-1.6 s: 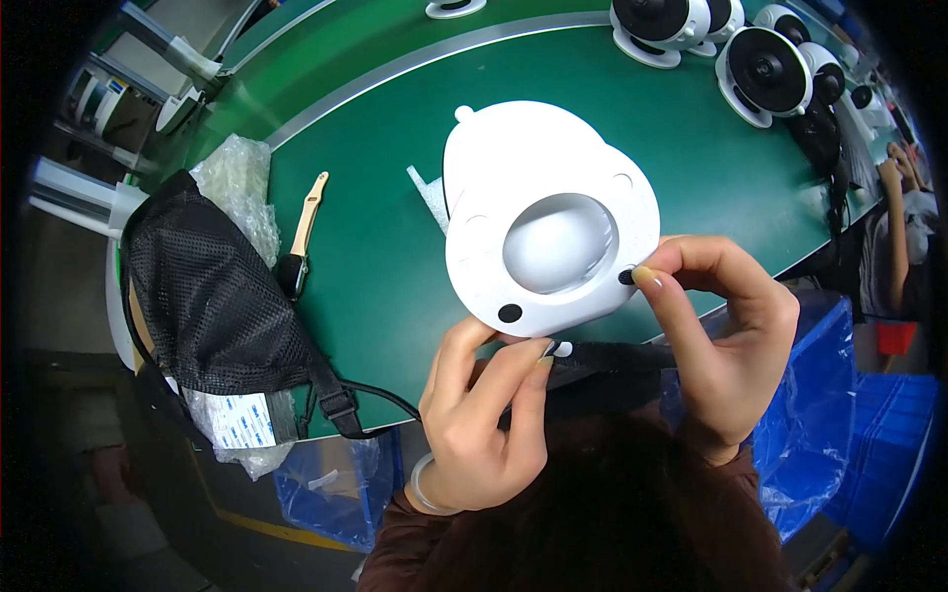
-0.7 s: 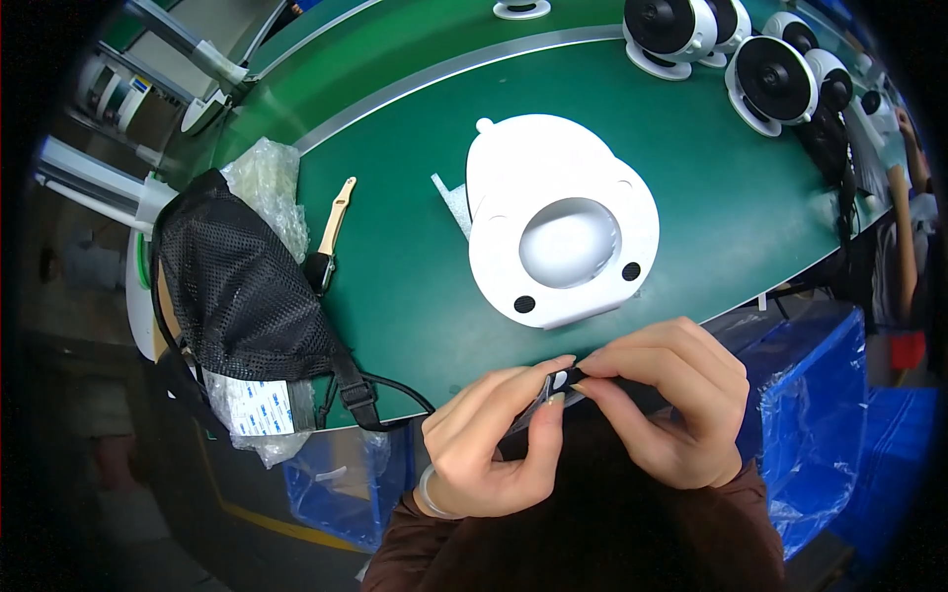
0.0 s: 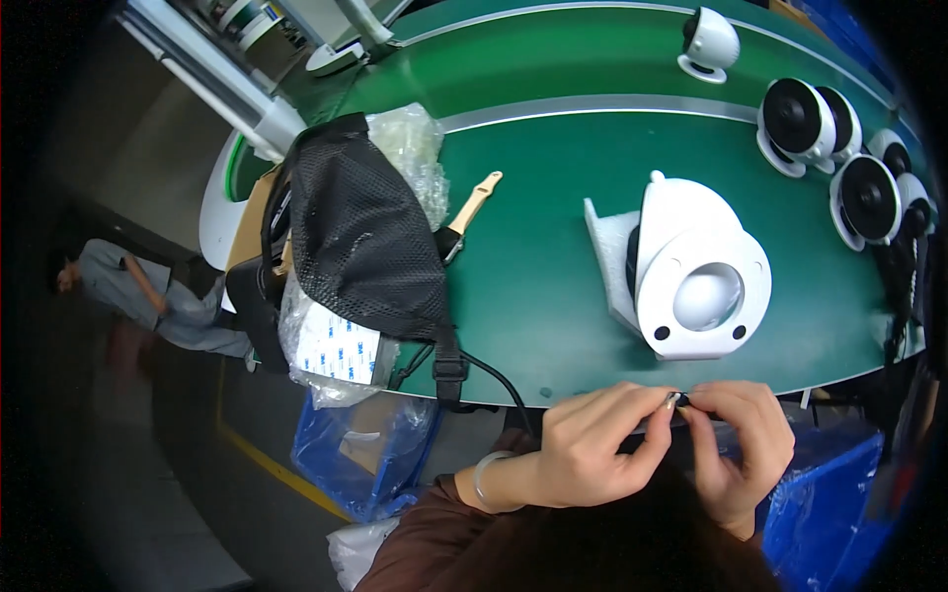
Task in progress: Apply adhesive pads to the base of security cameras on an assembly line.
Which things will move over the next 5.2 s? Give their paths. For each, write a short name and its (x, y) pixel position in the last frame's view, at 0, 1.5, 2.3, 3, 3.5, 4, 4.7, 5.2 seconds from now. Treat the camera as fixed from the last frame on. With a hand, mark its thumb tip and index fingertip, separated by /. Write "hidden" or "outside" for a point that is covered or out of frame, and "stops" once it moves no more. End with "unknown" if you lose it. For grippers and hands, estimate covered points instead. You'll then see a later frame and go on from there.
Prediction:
white security camera: (696, 266) (696, 266) (688, 268) (685, 259) (685, 259) (685, 259) (675, 239) (681, 249)
3M adhesive pad sheet: (675, 403) (662, 404) (676, 394) (630, 386) (669, 391) (646, 393) (673, 385) (679, 393)
round black adhesive pad: (683, 400) hidden (745, 264) stops
round black adhesive pad: hidden hidden hidden (656, 379) (690, 386) (686, 347) (674, 272) (666, 272)
left hand: (654, 401)/(664, 389) (634, 386)/(636, 331) (624, 373)/(609, 298) (629, 381)/(627, 365) (667, 390)/(656, 383) (619, 357)/(619, 345) (634, 361)/(642, 343) (631, 362)/(634, 344)
right hand: (690, 410)/(701, 399) (712, 395)/(725, 380) (756, 261)/(769, 258) (670, 387)/(679, 377) (697, 395)/(706, 388) (716, 382)/(723, 373) (694, 273)/(702, 268) (691, 269)/(690, 208)

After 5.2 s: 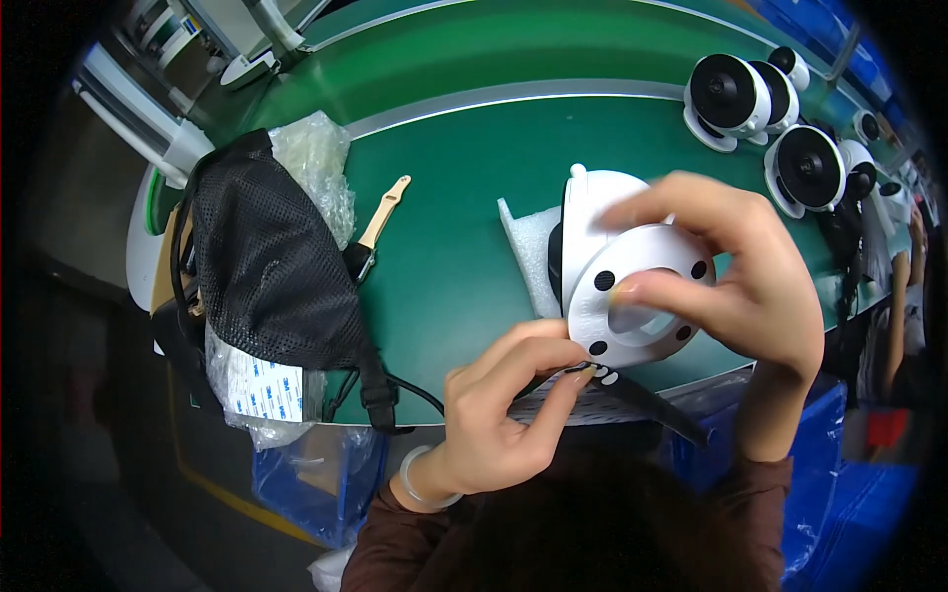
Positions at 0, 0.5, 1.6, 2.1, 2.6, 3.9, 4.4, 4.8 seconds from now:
white security camera: (622, 259) (498, 23) (528, 32) (576, 7) stops
white security camera: (726, 98) (726, 98) (726, 98) (731, 105) (659, 232) (610, 257) stops
3M adhesive pad sheet: (630, 400) (594, 399) (570, 413) (603, 411) (597, 406) (597, 403) (595, 405) (589, 408)
left hand: (574, 373)/(576, 355) (536, 377)/(535, 367) (546, 407)/(548, 400) (524, 384)/(527, 374) (533, 372)/(536, 359) (542, 379)/(533, 369) (579, 393)/(576, 377) (575, 391)/(571, 377)
right hand: (633, 274)/(628, 207) (490, 38)/(491, 30) (561, 85)/(552, 76) (716, 136)/(759, 78) (668, 177)/(632, 131) (639, 361)/(668, 331) (621, 393)/(631, 388) (616, 396)/(630, 388)

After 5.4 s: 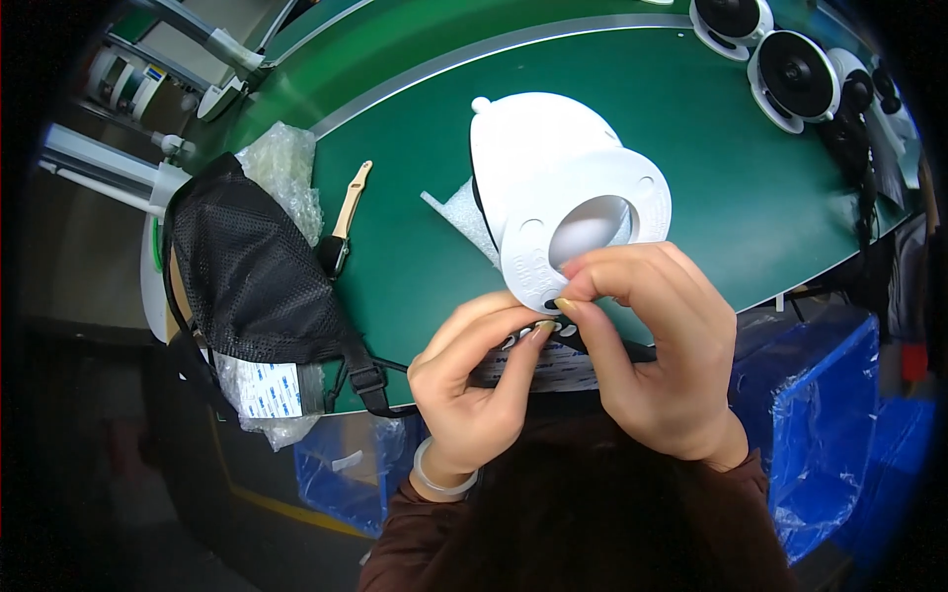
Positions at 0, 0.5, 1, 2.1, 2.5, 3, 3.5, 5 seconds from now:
3M adhesive pad sheet: (560, 355) (556, 356) (550, 379) (556, 370) (558, 367) (573, 357) (571, 356) (552, 381)
round black adhesive pad: (552, 303) (553, 300) (522, 297) stops
round black adhesive pad: hidden hidden hidden (567, 352) (597, 318) (638, 266) (641, 268) (636, 259)
left hand: (531, 330)/(532, 310) (537, 331)/(536, 308) (509, 362)/(509, 352) (540, 346)/(520, 338) (528, 341)/(503, 323) (529, 324)/(506, 308) (530, 325)/(506, 309) (541, 362)/(508, 348)
right hand: (587, 298)/(588, 286) (582, 292)/(582, 283) (592, 363)/(599, 337) (587, 354)/(598, 337) (661, 352)/(660, 344) (653, 261)/(658, 253) (655, 271)/(660, 259) (591, 364)/(601, 344)

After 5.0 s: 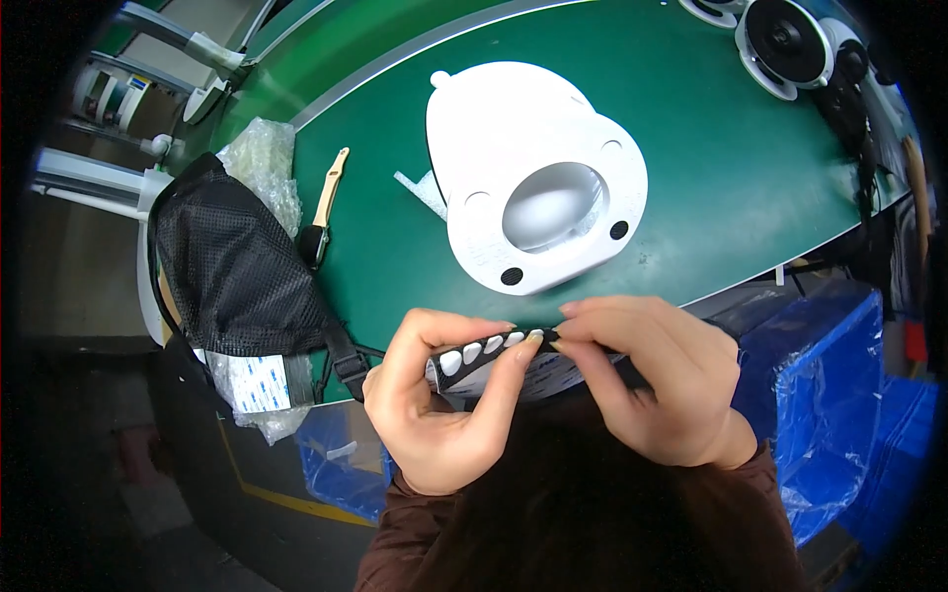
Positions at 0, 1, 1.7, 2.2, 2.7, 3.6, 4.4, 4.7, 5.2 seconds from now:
white security camera: (533, 178) (517, 149) (513, 145) (525, 165) (511, 154) (537, 168) stops
3M adhesive pad sheet: (533, 364) (537, 347) (542, 347) (533, 364) (541, 346) (518, 388) (521, 383) (521, 377) (542, 352)
round black adhesive pad: (551, 337) (501, 209) stops
round black adhesive pad: hidden hidden hidden hidden hidden (534, 350) (535, 344) (535, 335) (629, 188)
left hand: (521, 344)/(484, 329) (522, 318)/(458, 212) (526, 324)/(462, 215) (502, 350)/(436, 257) (512, 312)/(450, 219) (507, 348)/(467, 307) (509, 341)/(457, 323) (501, 334)/(445, 290) (493, 323)/(432, 222)
right hand: (576, 344)/(584, 323) (537, 204)/(541, 190) (535, 204)/(538, 189) (610, 235)/(659, 231) (504, 213)/(508, 161) (564, 346)/(562, 326) (564, 342)/(569, 325) (571, 344)/(568, 327) (650, 181)/(653, 174)

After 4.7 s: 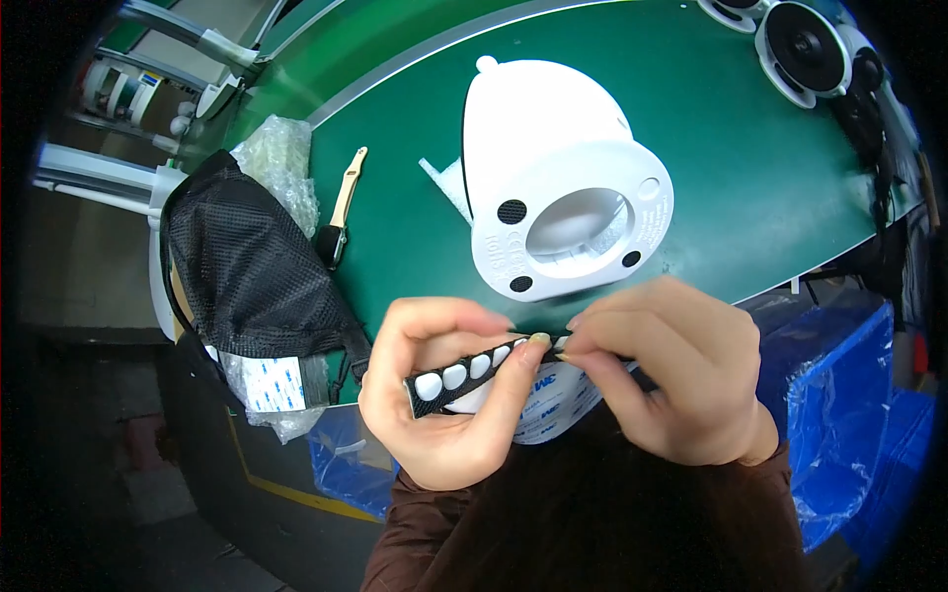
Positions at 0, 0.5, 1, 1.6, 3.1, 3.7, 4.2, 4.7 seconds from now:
white security camera: (563, 178) (565, 181) (564, 181) (360, 37) outside stops
white security camera: (803, 52) (803, 52) (803, 52) (803, 52) (800, 52) (549, 140) (497, 171) (497, 171)
3M adhesive pad sheet: (545, 388) (566, 363) (565, 365) (533, 378) (569, 385) (566, 378) (521, 394) (548, 403)
round black adhesive pad: (560, 346) (659, 202) (652, 198) hidden hidden hidden hidden hidden
left hand: (526, 344)/(472, 299) (518, 332)/(459, 230) (517, 328)/(461, 230) (458, 346)/(422, 289) (474, 333)/(447, 320) (505, 327)/(427, 230) (488, 353)/(457, 289) (514, 369)/(519, 336)
right hand: (594, 355)/(593, 340) (680, 196)/(683, 189) (674, 194)/(687, 158) (377, 35)/(366, 18) (786, 97)/(821, 37) (529, 129)/(511, 30) (534, 209)/(510, 158) (567, 367)/(566, 348)

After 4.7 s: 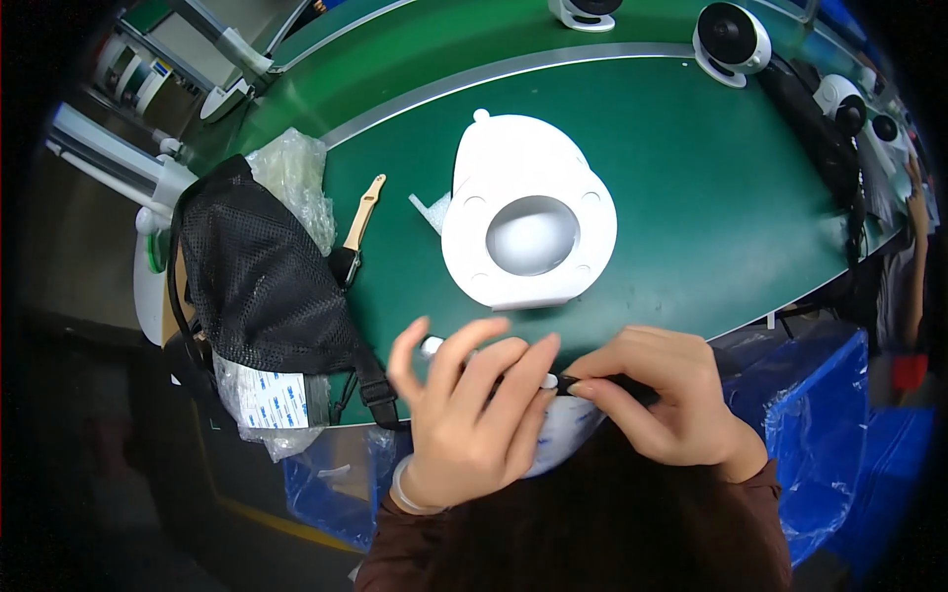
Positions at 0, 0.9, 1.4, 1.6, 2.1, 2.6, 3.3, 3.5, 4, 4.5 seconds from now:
3M adhesive pad sheet: (563, 419) (554, 435) (544, 410) (537, 413) (531, 416) (526, 431) (549, 435) (547, 438) (541, 434) (555, 400)
round black adhesive pad: (566, 383) (566, 395) (517, 322) (498, 293) (495, 288) stops
round black adhesive pad: hidden hidden hidden hidden hidden hidden (563, 403) (563, 404) (585, 338) (603, 274)
left hand: (530, 389)/(539, 358) (540, 392)/(539, 395) (508, 359)/(511, 352) (518, 348)/(520, 338) (523, 348)/(526, 333) (494, 397)/(495, 386) (538, 401)/(543, 401) (537, 401)/(540, 403) (516, 382)/(518, 378) (514, 339)/(515, 334)
right hand: (580, 386)/(580, 369) (588, 400)/(595, 383) (590, 341)/(583, 325) (539, 290)/(528, 277) (533, 283)/(525, 275) (583, 337)/(574, 311) (585, 405)/(586, 394) (588, 404)/(587, 393) (586, 394)/(592, 387) (623, 270)/(627, 259)

